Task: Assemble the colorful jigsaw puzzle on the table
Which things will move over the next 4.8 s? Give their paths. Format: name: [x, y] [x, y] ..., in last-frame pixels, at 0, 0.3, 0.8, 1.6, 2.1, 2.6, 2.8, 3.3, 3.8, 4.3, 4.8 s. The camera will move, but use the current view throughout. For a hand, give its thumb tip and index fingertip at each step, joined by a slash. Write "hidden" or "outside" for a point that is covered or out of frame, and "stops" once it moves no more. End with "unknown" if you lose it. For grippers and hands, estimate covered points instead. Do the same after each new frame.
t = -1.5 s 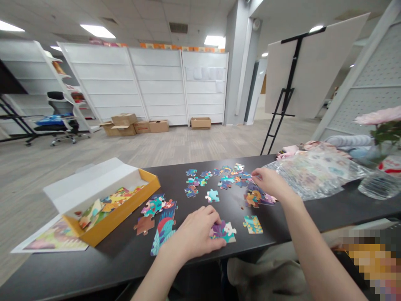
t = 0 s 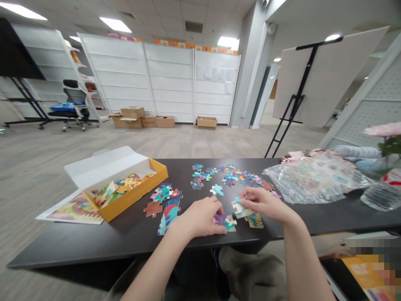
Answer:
teal and white edge puzzle piece: [240, 207] [239, 219] [244, 221] stops
left hand: [227, 234]/[222, 217] [227, 233]/[222, 216] [240, 233]/[235, 217] [238, 231]/[236, 217] [237, 230]/[235, 217] [238, 230]/[235, 217] [238, 230]/[235, 217] [238, 230]/[236, 217] [183, 203]/[181, 203] [173, 209]/[167, 208] [173, 212]/[166, 210]
right hand: [238, 202]/[242, 202] [237, 218]/[243, 215] [242, 214]/[244, 212] [265, 231]/[260, 219] [260, 229]/[251, 212] [261, 229]/[250, 214] [259, 229]/[247, 214] [254, 226]/[246, 216] [249, 212]/[248, 209] [247, 217]/[246, 213] [247, 216]/[248, 215]

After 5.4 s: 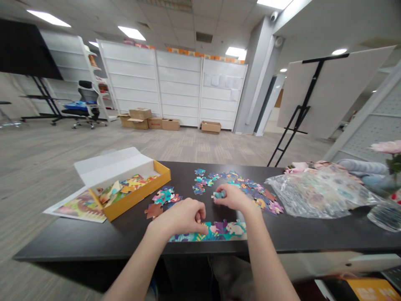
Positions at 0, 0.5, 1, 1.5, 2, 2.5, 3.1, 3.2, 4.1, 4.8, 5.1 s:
light turquoise puzzle piece: [219, 196] [220, 202] [233, 205] [235, 212] [234, 212] [235, 213] [223, 213] [223, 213] [222, 215] stops
left hand: [205, 233]/[201, 223] [210, 243]/[207, 225] [211, 245]/[207, 224] [210, 244]/[207, 225] [210, 244]/[207, 225] [210, 244]/[207, 225] [210, 244]/[207, 224] [211, 244]/[207, 225] [210, 245]/[207, 224] [180, 199]/[180, 196] [166, 200]/[166, 194]
right hand: [216, 202]/[217, 194] [219, 208]/[219, 196] [234, 201]/[231, 199] [237, 209]/[232, 206] [237, 216]/[232, 207] [239, 220]/[234, 208] [226, 214]/[222, 207] [226, 214]/[221, 207] [225, 219]/[223, 213] [219, 211]/[219, 214] [219, 202]/[220, 205]

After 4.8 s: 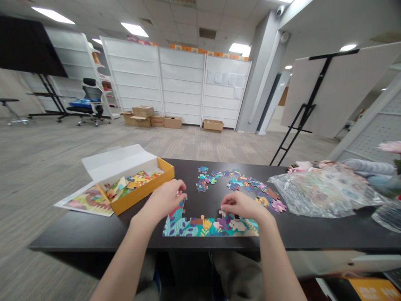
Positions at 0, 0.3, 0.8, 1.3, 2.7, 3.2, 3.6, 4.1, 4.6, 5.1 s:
teal puzzle piece with white rabbit: [170, 192] [170, 192] [179, 192] [214, 209] stops
teal and pink puzzle piece: [163, 195] [163, 195] [163, 195] [163, 195] [163, 195] [163, 195] [164, 193] [165, 191] [187, 188] [226, 196]
left hand: [185, 195]/[184, 193] [170, 196]/[170, 190] [179, 199]/[181, 191] [211, 219]/[213, 211] [213, 217]/[218, 212] [208, 213]/[215, 211] [172, 187]/[176, 186] [167, 196]/[163, 191] [183, 195]/[187, 183] [220, 203]/[224, 191]
right hand: [222, 208]/[223, 211] [223, 199]/[223, 202] [224, 202]/[224, 203] [224, 206]/[224, 206] [223, 212]/[223, 207] [224, 204]/[224, 204] [222, 208]/[223, 206] [222, 204]/[222, 205] [224, 201]/[224, 203] [226, 199]/[229, 200]

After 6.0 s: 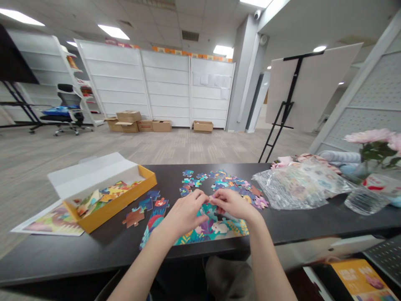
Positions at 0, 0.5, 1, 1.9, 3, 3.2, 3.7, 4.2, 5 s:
teal and pink puzzle piece: [209, 201] [155, 197] [133, 213] [134, 210] [133, 214] stops
purple and green puzzle piece: hidden [202, 178] [202, 178] [202, 178] [195, 184] [198, 187] [208, 185] [241, 202] [236, 213]
left hand: [205, 215]/[208, 206] [159, 203]/[157, 196] [132, 219]/[133, 213] [136, 215]/[134, 212] [194, 220]/[198, 214] [192, 221]/[196, 215] [192, 220]/[195, 216] [194, 215]/[194, 215] [194, 216]/[194, 215]
right hand: [209, 202]/[213, 205] [235, 194]/[233, 196] [260, 205]/[259, 201] [262, 205]/[266, 204] [196, 188]/[192, 183] [197, 191]/[197, 190] [209, 186]/[209, 186] [238, 197]/[241, 200] [234, 211]/[236, 206]

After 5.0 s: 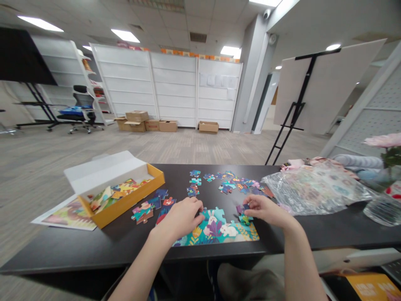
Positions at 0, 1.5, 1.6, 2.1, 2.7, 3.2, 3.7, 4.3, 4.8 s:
orange and navy puzzle piece: [253, 204] [253, 204] [255, 198] [255, 199] [256, 199] [256, 199] [256, 198] [235, 200] [235, 202]
left hand: [202, 215]/[201, 215] [222, 245]/[217, 216] [223, 245]/[218, 217] [219, 247]/[216, 219] [220, 248]/[215, 220] stops
right hand: [243, 213]/[245, 208] [248, 199]/[250, 201] [255, 194]/[257, 197] [259, 195]/[259, 194] [258, 197]/[262, 192] [258, 197]/[262, 191] [259, 190]/[260, 187] [236, 192]/[236, 194] [237, 193]/[237, 197]

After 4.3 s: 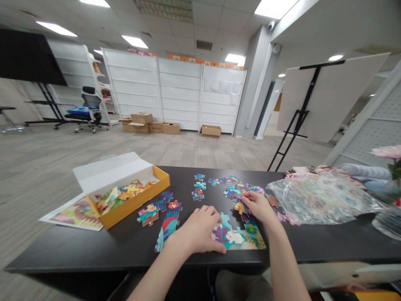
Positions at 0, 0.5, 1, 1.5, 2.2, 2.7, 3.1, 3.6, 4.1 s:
orange and navy puzzle piece: [241, 207] [241, 208] [240, 208] [241, 207] [239, 205] [226, 203] [216, 209] [214, 207] [219, 201]
left hand: [229, 254]/[221, 226] [229, 254]/[221, 226] [229, 254]/[221, 226] [225, 256]/[220, 226] [226, 254]/[221, 226] [220, 219]/[218, 201] [214, 217]/[216, 200] [211, 214]/[212, 198] [212, 203]/[215, 196]
right hand: [241, 198]/[241, 200] [242, 199]/[241, 203] [242, 199]/[241, 203] [242, 199]/[241, 201] [240, 195]/[240, 198] [227, 193]/[228, 194] [216, 197]/[217, 196] [219, 201]/[220, 199] [226, 196]/[227, 195]

